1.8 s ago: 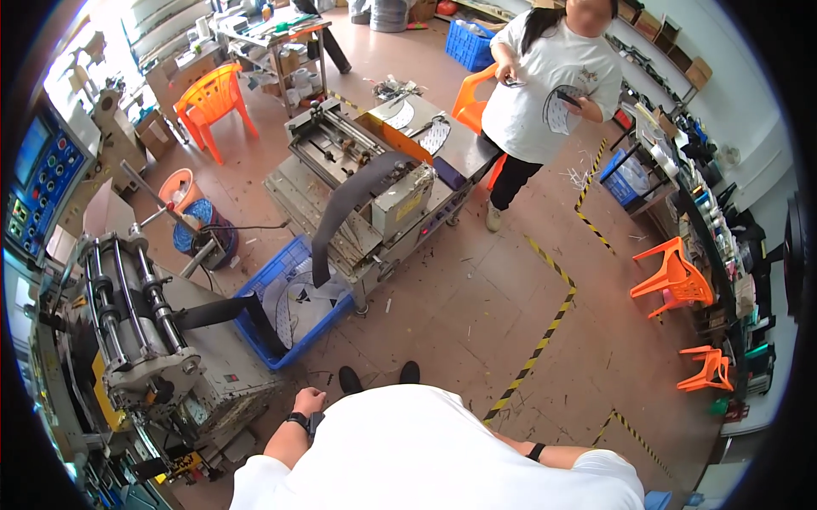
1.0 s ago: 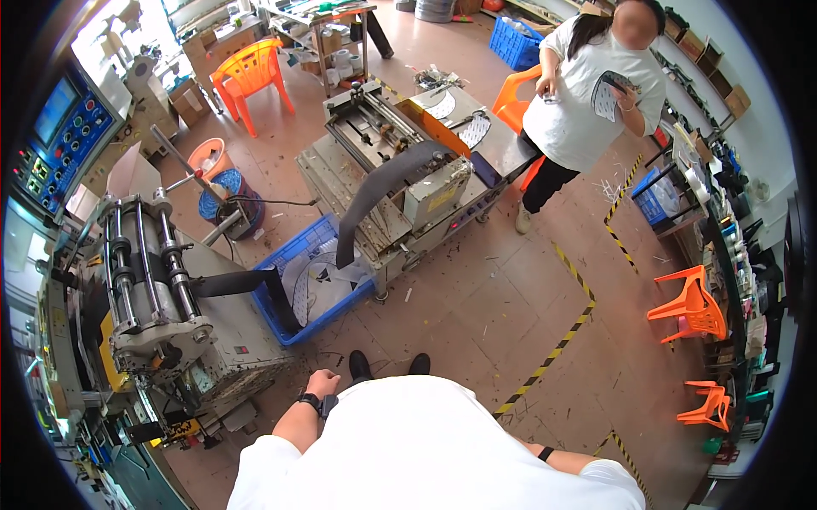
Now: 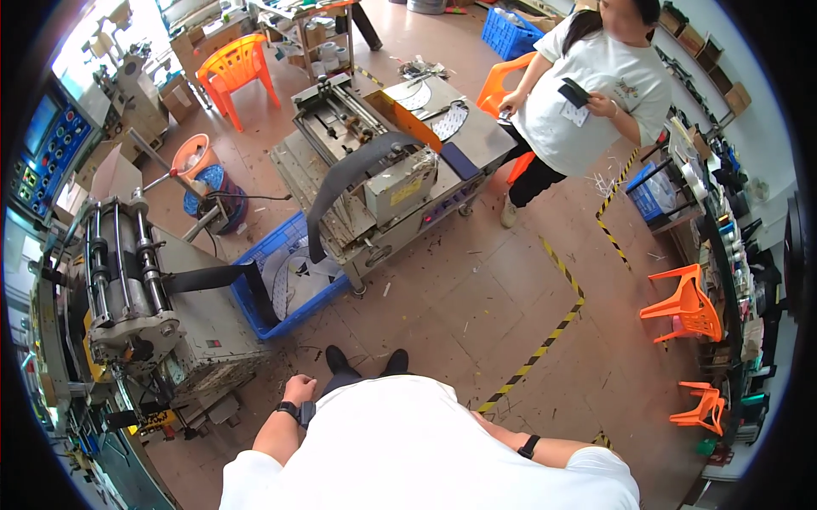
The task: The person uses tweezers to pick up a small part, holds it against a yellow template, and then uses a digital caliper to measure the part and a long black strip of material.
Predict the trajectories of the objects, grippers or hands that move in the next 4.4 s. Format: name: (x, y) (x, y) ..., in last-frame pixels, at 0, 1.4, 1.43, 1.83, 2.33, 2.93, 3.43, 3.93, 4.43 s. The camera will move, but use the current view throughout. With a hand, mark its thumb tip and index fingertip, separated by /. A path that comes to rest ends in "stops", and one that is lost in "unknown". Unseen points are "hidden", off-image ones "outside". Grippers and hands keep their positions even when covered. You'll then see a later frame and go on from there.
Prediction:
digital caliper: hidden (472, 130) (472, 130) (472, 130) (472, 130) (464, 124) (498, 146) (415, 314) outside
left hand: (315, 381)/(312, 384) (327, 360)/(323, 362) (328, 356)/(324, 359) (335, 301)/(332, 304) (329, 349)/(328, 357) (405, 405)/(409, 413) (438, 387)/(439, 392) (432, 445)/(434, 441) outside/(394, 509)

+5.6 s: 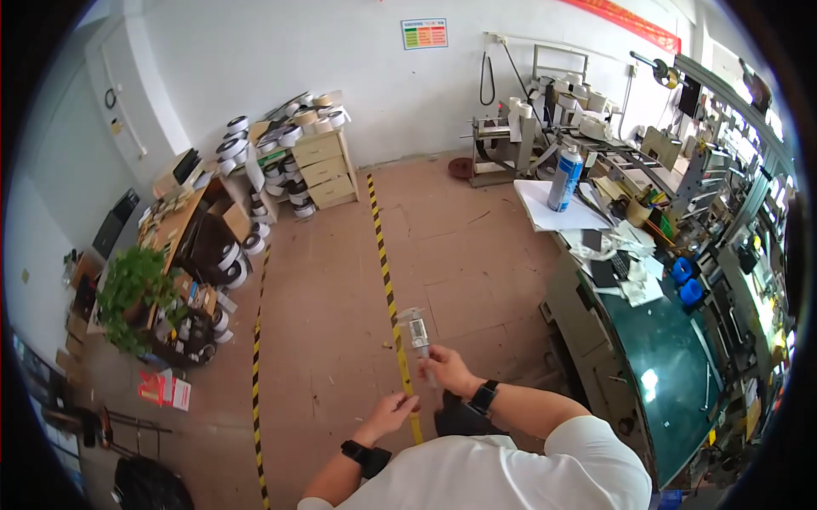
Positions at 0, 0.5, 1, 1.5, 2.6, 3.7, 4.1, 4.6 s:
digital caliper: (419, 334) (448, 207) (449, 167) (491, 148) (531, 111) (558, 111) stops
long black strip of material: (503, 166) (503, 166) (503, 166) (503, 166) (570, 199) (540, 146) stops
left hand: (412, 398)/(413, 401) (326, 371)/(322, 375) (336, 258)/(335, 261) (426, 150)/(425, 154) (564, 158)/(566, 167) (534, 111)/(539, 111) stops
right hand: (421, 360)/(418, 360) (442, 225)/(451, 232) (451, 179)/(458, 184) (489, 160)/(497, 163) (522, 126)/(526, 129) (555, 120)/(565, 119) stops

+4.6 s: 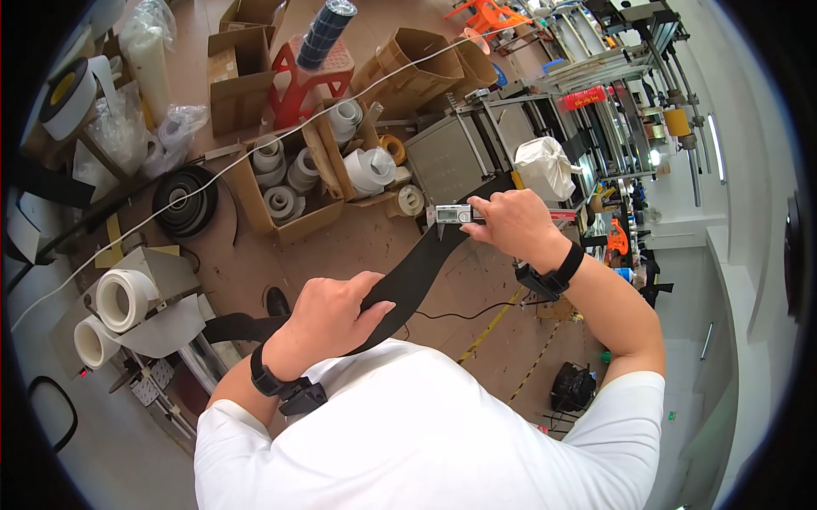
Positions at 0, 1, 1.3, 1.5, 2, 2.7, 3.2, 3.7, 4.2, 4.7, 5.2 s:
digital caliper: (454, 214) (470, 200) (477, 193) (483, 191) (485, 191) (485, 191) (479, 190) stops
long black strip of material: (408, 278) (413, 281) (410, 276) (410, 277) (411, 280) (386, 274) (366, 277) (357, 288) stops
left hand: (388, 307)/(378, 283) (386, 308)/(382, 286) (378, 307)/(374, 284) (378, 306)/(374, 283) (379, 305)/(377, 280) (322, 310)/(313, 294) (242, 341)/(227, 337) (236, 360)/(221, 356) (234, 369)/(224, 360) stops
right hand: (470, 230)/(493, 217) (488, 209)/(492, 194) (503, 196)/(493, 179) (505, 199)/(497, 179) (504, 205)/(511, 191) (492, 208)/(510, 190) (488, 203)/(502, 190) (501, 194)/(493, 176) (501, 195)/(488, 170) (499, 197)/(487, 171) (496, 199)/(491, 177)

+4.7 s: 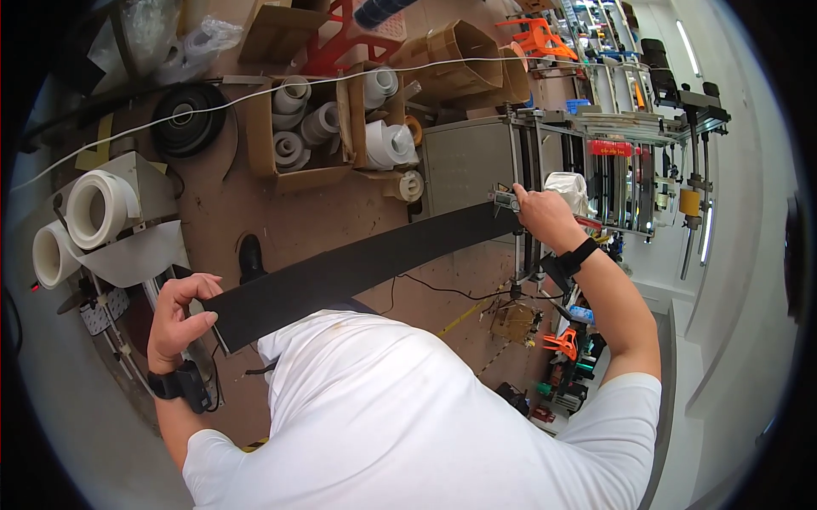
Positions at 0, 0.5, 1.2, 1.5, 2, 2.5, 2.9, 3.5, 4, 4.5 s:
digital caliper: (506, 200) (504, 200) (516, 199) (524, 200) (531, 199) (529, 199) (529, 200) (526, 176) (266, 216) (238, 274)
long black strip of material: (357, 266) (355, 266) (352, 276) (353, 279) (356, 282) (356, 283) (357, 279) (321, 278) (302, 303) (309, 303)
left hand: (215, 323)/(204, 311) (212, 325)/(203, 311) (220, 340)/(205, 328) (221, 350)/(210, 335) (219, 359)/(208, 343) (219, 364)/(210, 346) (211, 356)/(206, 337) (249, 325)/(234, 315) (268, 341)/(258, 338) (292, 339)/(282, 338)
right hand: (523, 213)/(520, 186) (520, 214)/(521, 193) (524, 216)/(536, 203) (540, 213)/(544, 202) (546, 212)/(546, 192) (542, 215)/(553, 207) (539, 215)/(552, 207) (522, 186)/(540, 185) (285, 224)/(286, 206) (261, 267)/(245, 254)

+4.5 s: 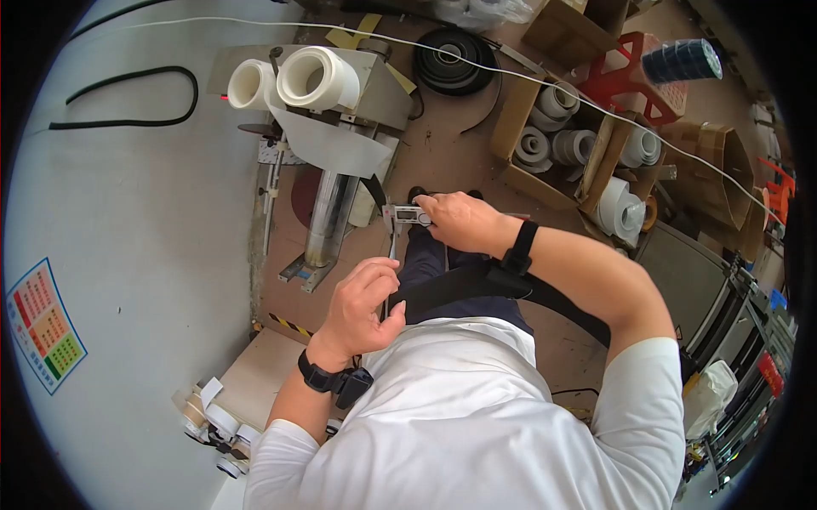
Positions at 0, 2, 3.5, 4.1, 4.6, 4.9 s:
digital caliper: (410, 215) (403, 226) (409, 230) (460, 175) (632, 162) (527, 294)
long black strip of material: (440, 289) (449, 298) (458, 294) (445, 281) (450, 261) (500, 263)
left hand: (400, 303)/(393, 294) (407, 301)/(391, 307) (414, 300)/(397, 302) (416, 284)/(406, 278) (410, 257)/(407, 240) (485, 250)/(478, 241)
right hand: (434, 227)/(429, 206) (428, 241)/(411, 206) (433, 245)/(412, 202) (464, 199)/(478, 184) (602, 173)/(611, 180) (509, 306)/(508, 308)

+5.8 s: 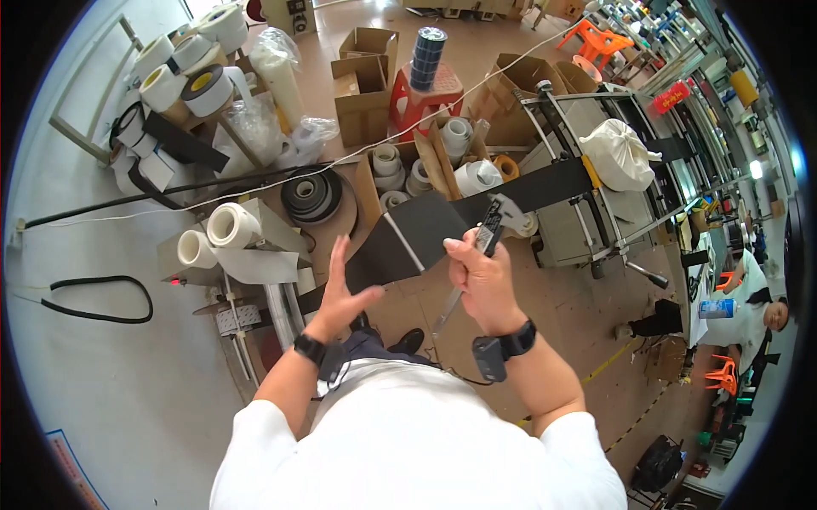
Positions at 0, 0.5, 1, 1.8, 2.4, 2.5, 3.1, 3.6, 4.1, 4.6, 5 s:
digital caliper: (488, 233) (520, 266) (378, 256) (405, 257) (402, 255) (402, 254) (394, 259) (391, 265) (420, 221) (538, 231) (536, 223)
long black strip of material: (415, 236) (413, 258) (353, 286) (378, 283) (375, 279) (375, 279) (370, 279) (365, 274) (381, 252) (438, 239) (473, 225)
left hand: (369, 266)/(358, 251) (347, 287)/(332, 281) (330, 310)/(312, 305) (339, 306)/(323, 305) (342, 302)/(324, 300) (342, 303)/(324, 301) (343, 314)/(321, 309) (341, 323)/(322, 320) (298, 307)/(281, 298) (283, 312)/(269, 311) (383, 232)/(379, 215)
right hand: (453, 239)/(471, 249) (517, 273)/(532, 274) (386, 280)/(398, 250) (431, 272)/(421, 237) (432, 273)/(414, 230) (431, 272)/(414, 229) (425, 277)/(404, 233) (420, 284)/(396, 239) (416, 238)/(434, 226) (527, 225)/(521, 232) (523, 212)/(518, 225)

